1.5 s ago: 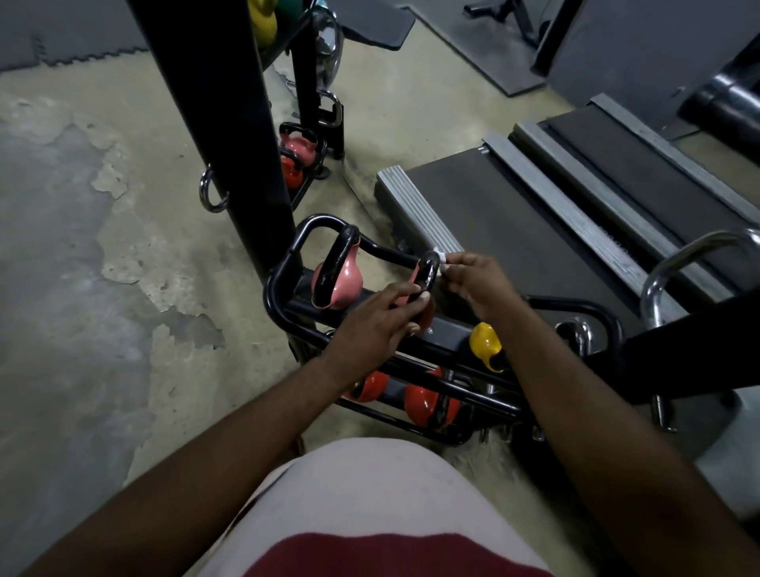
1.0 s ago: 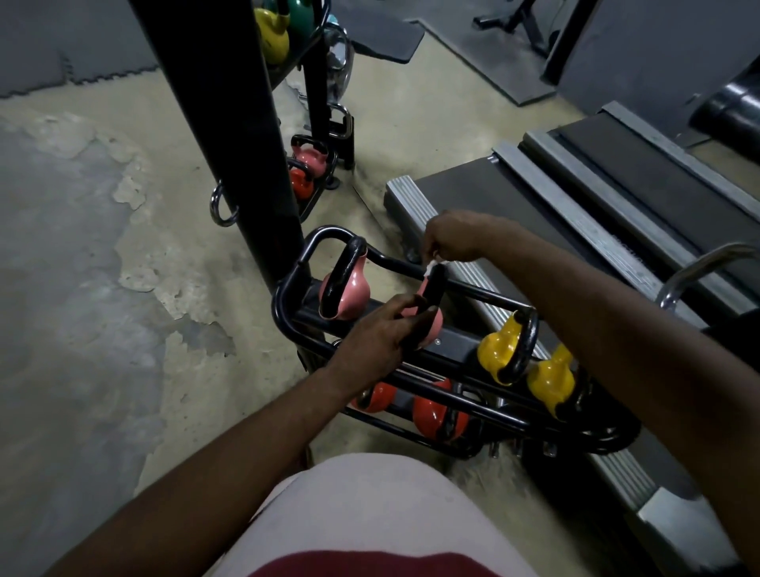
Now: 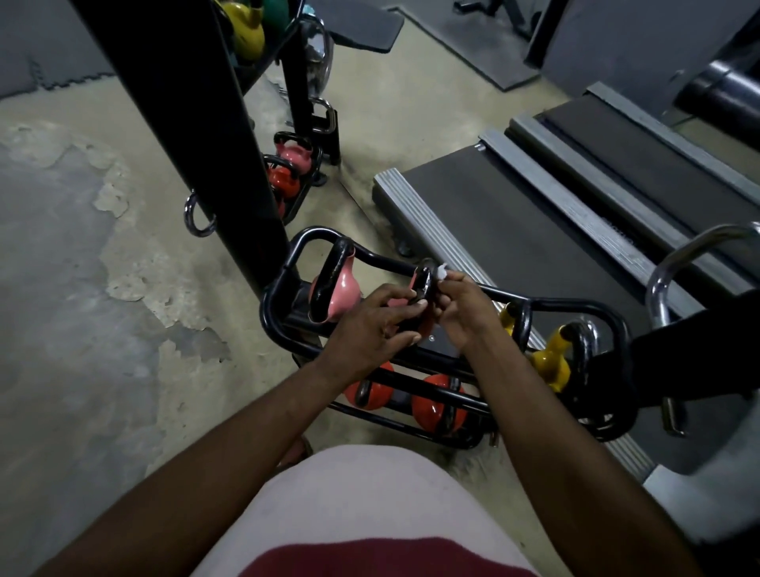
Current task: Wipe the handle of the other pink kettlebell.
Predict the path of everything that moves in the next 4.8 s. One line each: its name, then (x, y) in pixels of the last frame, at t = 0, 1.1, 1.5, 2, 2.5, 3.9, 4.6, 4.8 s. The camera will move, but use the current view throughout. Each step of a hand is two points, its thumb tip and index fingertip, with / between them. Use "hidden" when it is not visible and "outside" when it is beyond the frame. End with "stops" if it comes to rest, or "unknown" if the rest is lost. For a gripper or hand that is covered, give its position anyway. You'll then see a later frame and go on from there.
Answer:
small white wipe: (442, 272) (420, 271) (413, 285) (433, 301) (408, 276) (411, 306) (432, 311) (417, 316)
left hand: (416, 338)/(424, 302) (409, 345)/(418, 311) (407, 344)/(420, 308) (409, 347)/(419, 320) (405, 347)/(424, 315) (435, 286)/(448, 280) (436, 284)/(442, 270) (437, 280)/(442, 267)
right hand: (436, 290)/(441, 275) (415, 280)/(421, 271) (418, 291)/(412, 283) (427, 313)/(429, 305) (408, 272)/(409, 273) (408, 308)/(403, 300) (426, 325)/(426, 314) (422, 325)/(422, 315)

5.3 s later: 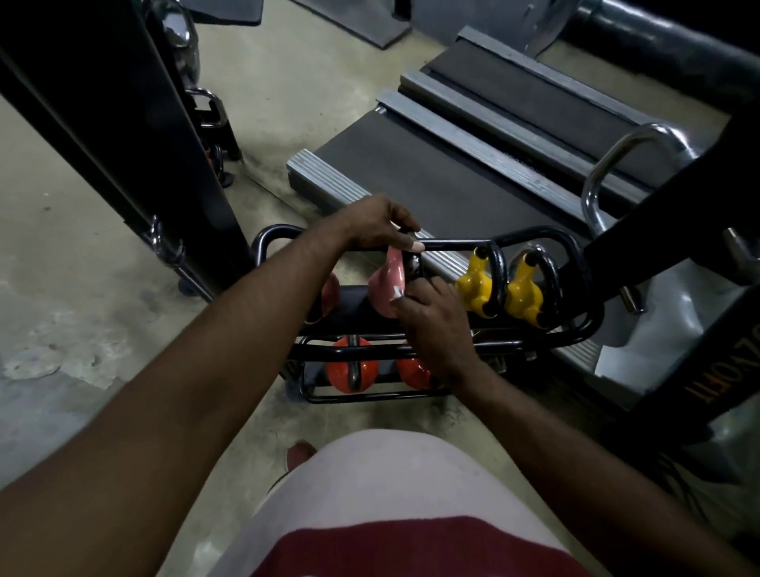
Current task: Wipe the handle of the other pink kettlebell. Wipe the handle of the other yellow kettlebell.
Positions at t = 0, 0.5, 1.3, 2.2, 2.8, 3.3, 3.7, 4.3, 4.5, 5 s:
small white wipe: (397, 293) (420, 296) (470, 302) (495, 294) (503, 301) (506, 299) (528, 291) (504, 287) (505, 258) (502, 258)
left hand: (421, 248)/(416, 232) (418, 251)/(412, 234) (422, 243)/(415, 238) (511, 271)/(506, 249) (508, 269)/(503, 247) (520, 273)/(509, 251) (512, 264)/(509, 226) (486, 337)/(501, 302) (482, 335)/(501, 292) (497, 317)/(501, 289)
right hand: (400, 308)/(398, 298) (417, 296)/(413, 290) (479, 300)/(471, 285) (497, 308)/(494, 295) (509, 315)/(505, 303) (507, 302)/(509, 299) (531, 293)/(539, 278) (506, 291)/(512, 290) (502, 258)/(509, 261) (503, 261)/(504, 262)

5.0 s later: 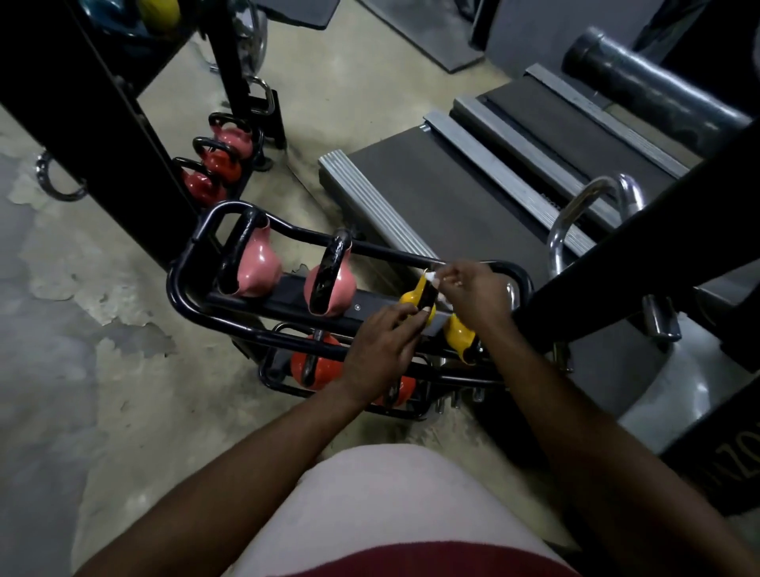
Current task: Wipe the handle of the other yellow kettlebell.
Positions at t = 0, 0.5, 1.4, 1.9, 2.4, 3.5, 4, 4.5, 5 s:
small white wipe: (432, 278) (420, 283) (431, 266) (437, 257) (422, 278) (433, 268) (440, 282) (442, 276) (446, 295)
left hand: (415, 338)/(425, 310) (430, 323)/(438, 300) (429, 339)/(437, 321) (420, 320)/(423, 303) (426, 321)/(429, 301) (426, 326)/(428, 302) (429, 327)/(433, 305) (428, 320)/(430, 302) (451, 264)/(453, 256)
right hand: (433, 282)/(433, 283) (428, 282)/(422, 287) (437, 286)/(437, 279) (438, 261)/(439, 261) (431, 286)/(428, 276) (427, 284)/(427, 284) (429, 288)/(429, 289) (449, 283)/(445, 270) (444, 296)/(440, 289)

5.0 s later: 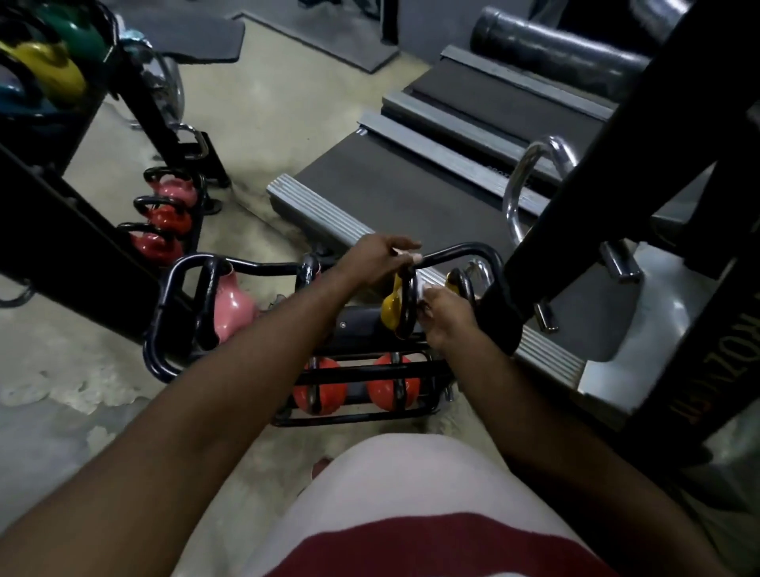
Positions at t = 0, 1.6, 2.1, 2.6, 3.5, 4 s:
small white wipe: (423, 290) (413, 284) (411, 289) (409, 293) (414, 313) (412, 328)
left hand: (420, 260)/(419, 251) (431, 267)/(427, 265) (438, 275)/(433, 271) (428, 268)/(422, 267) (419, 271)/(421, 264) (420, 273)/(421, 267)
right hand: (421, 291)/(416, 287) (406, 321)/(404, 311) unknown

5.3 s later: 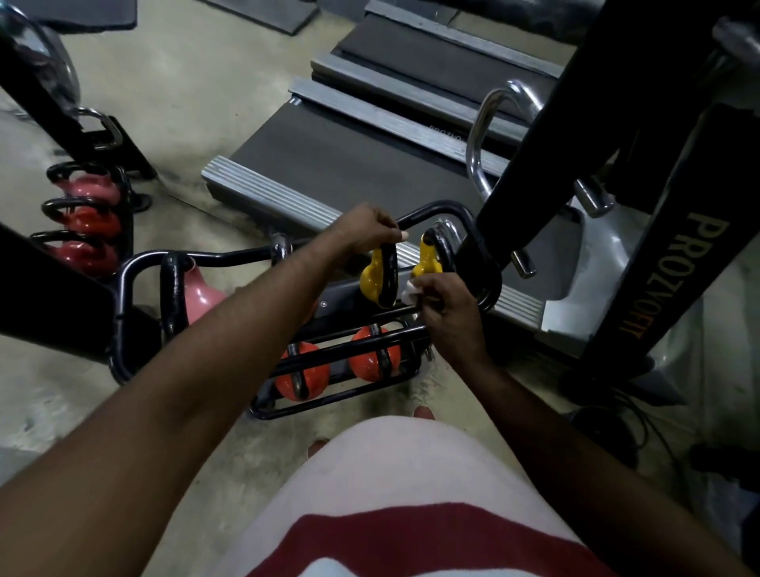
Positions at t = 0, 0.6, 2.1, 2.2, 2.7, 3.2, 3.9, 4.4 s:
small white wipe: (411, 292) (449, 292) (462, 280) (463, 271) (476, 267) (453, 250) (446, 247) (429, 230)
left hand: (406, 235)/(398, 235) (459, 247)/(444, 242) (458, 244)/(446, 237) (456, 243)/(446, 235) (456, 242)/(447, 230) (448, 341)/(462, 307) (446, 335)/(461, 294) (452, 298)/(460, 274)
right hand: (417, 297)/(414, 286) (461, 311)/(451, 293) (458, 288)/(458, 270) (460, 281)/(457, 262) (487, 273)/(477, 246) (462, 251)/(455, 247) (461, 251)/(445, 247) (439, 228)/(427, 231)

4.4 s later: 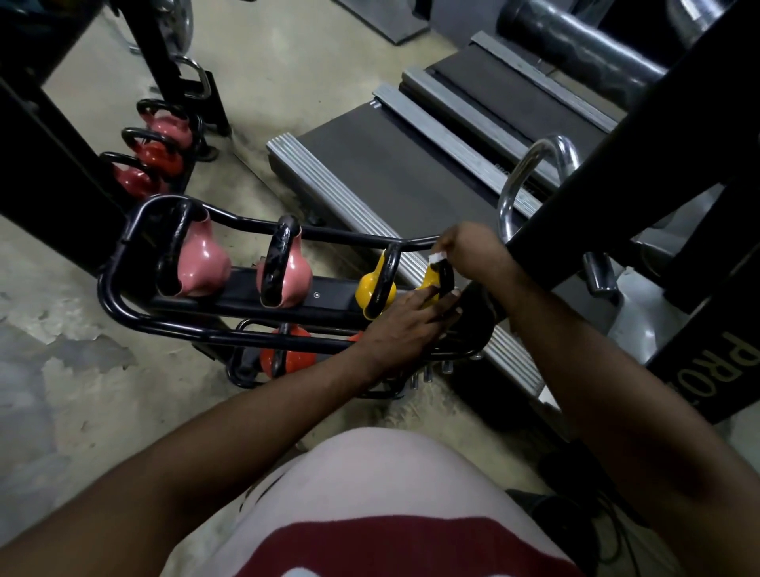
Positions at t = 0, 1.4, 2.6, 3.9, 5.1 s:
small white wipe: (437, 257) (447, 263) hidden (453, 306) hidden
left hand: (436, 330)/(453, 310) (428, 329)/(438, 311) (447, 332)/(464, 320) (455, 263)/(447, 259) (467, 268)/(455, 264)
right hand: (447, 258)/(434, 258) (446, 276)/(431, 268) (446, 289)/(453, 278) (447, 302)/(449, 305) (447, 305)/(451, 303)

